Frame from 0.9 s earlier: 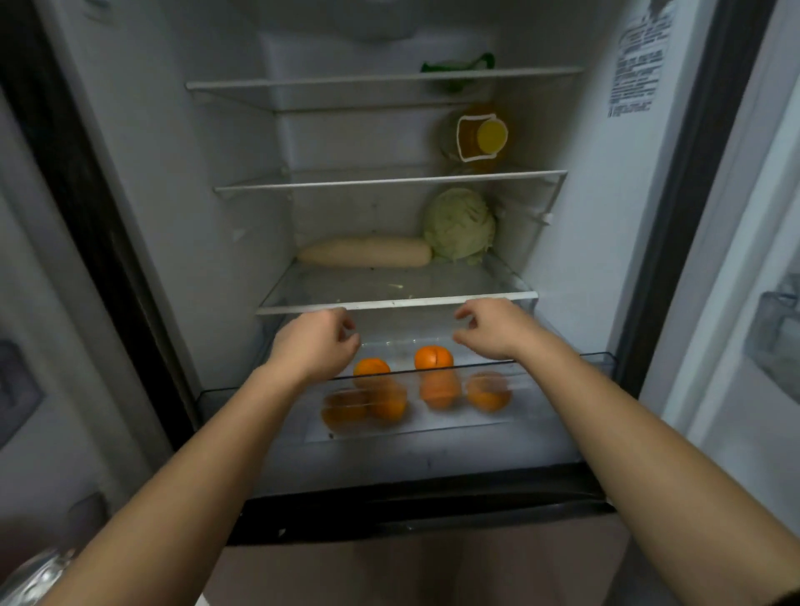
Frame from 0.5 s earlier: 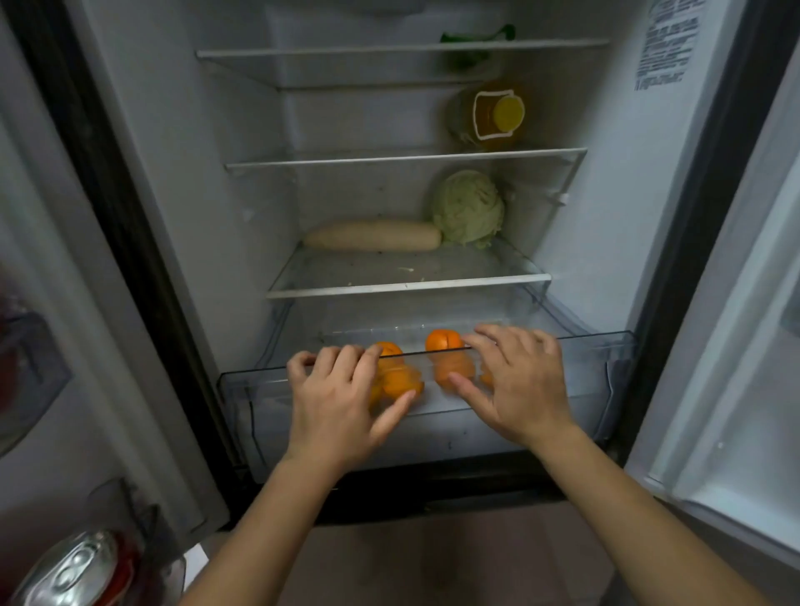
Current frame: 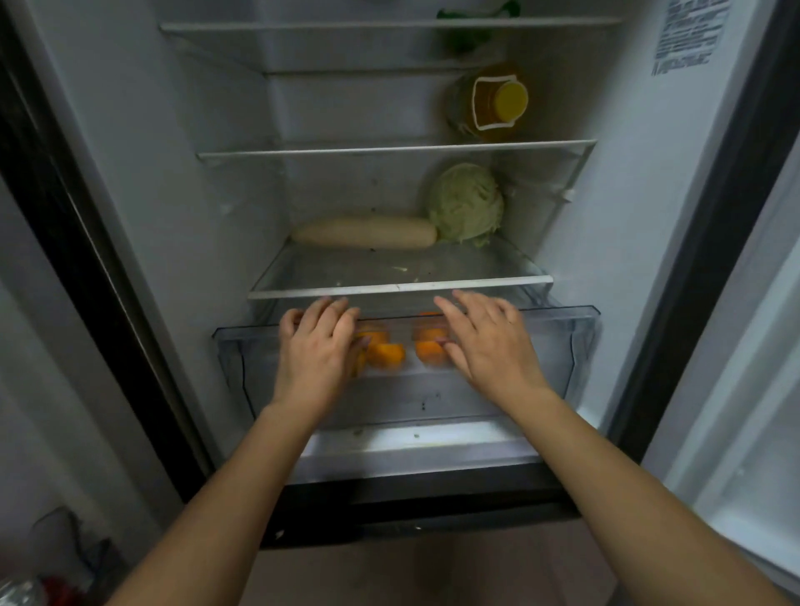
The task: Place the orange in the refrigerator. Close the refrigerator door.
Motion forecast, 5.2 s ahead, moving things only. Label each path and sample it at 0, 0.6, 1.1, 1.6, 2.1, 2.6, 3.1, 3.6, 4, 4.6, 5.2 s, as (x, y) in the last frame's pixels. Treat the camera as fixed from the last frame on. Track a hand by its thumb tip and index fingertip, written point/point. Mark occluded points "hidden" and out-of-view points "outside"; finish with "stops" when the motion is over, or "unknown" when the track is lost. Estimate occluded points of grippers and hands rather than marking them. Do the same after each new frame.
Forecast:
clear plastic crisper drawer: (406, 369) (403, 330) (374, 341) stops
fridge door with one paper sheet and empty bins: (750, 375) (750, 375) (750, 375) (750, 375) (750, 375) outside hidden outside (762, 285) outside outside
left hand: (362, 335)/(347, 318) (346, 325)/(348, 287) (358, 335)/(351, 308) (594, 448)/(567, 382) outside outside outside/(769, 447) (544, 537)/(494, 433) (450, 421)/(421, 362) (428, 430)/(416, 385) unknown
right hand: (445, 339)/(445, 296) (436, 317)/(446, 284) (458, 333)/(462, 293) outside/(795, 510) outside outside outside (622, 597)/(633, 495) (545, 509)/(526, 431) (558, 518)/(540, 435) outside

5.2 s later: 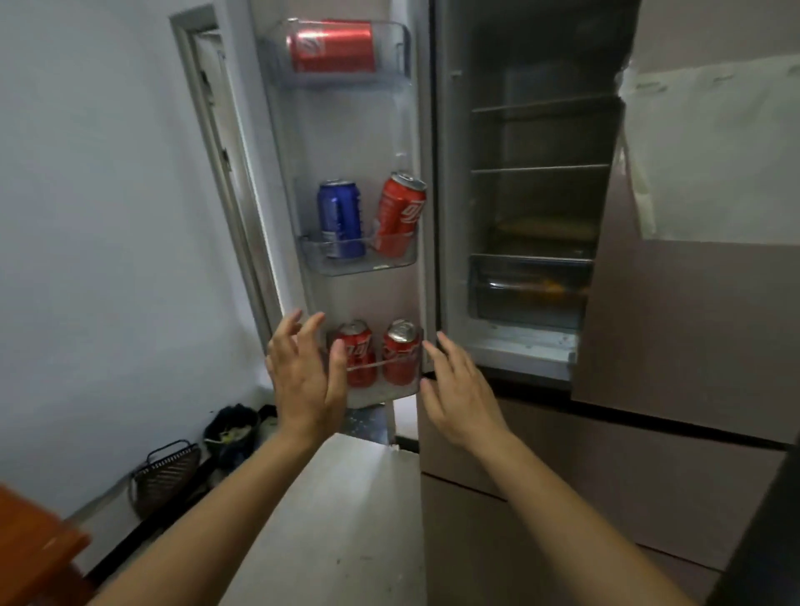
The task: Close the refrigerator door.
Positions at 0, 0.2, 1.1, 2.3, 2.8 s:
fridge door with torn papers and soda can bins: (338, 194) (338, 194) (417, 221) (478, 205) (484, 204)
left hand: (337, 340)/(321, 316) (271, 318)/(249, 302) (376, 306)/(368, 298) (557, 315)/(548, 263) (568, 305)/(560, 257)
right hand: (424, 377)/(428, 338) (359, 380)/(355, 343) (476, 395)/(483, 363) (614, 370)/(629, 316) (618, 371)/(630, 311)

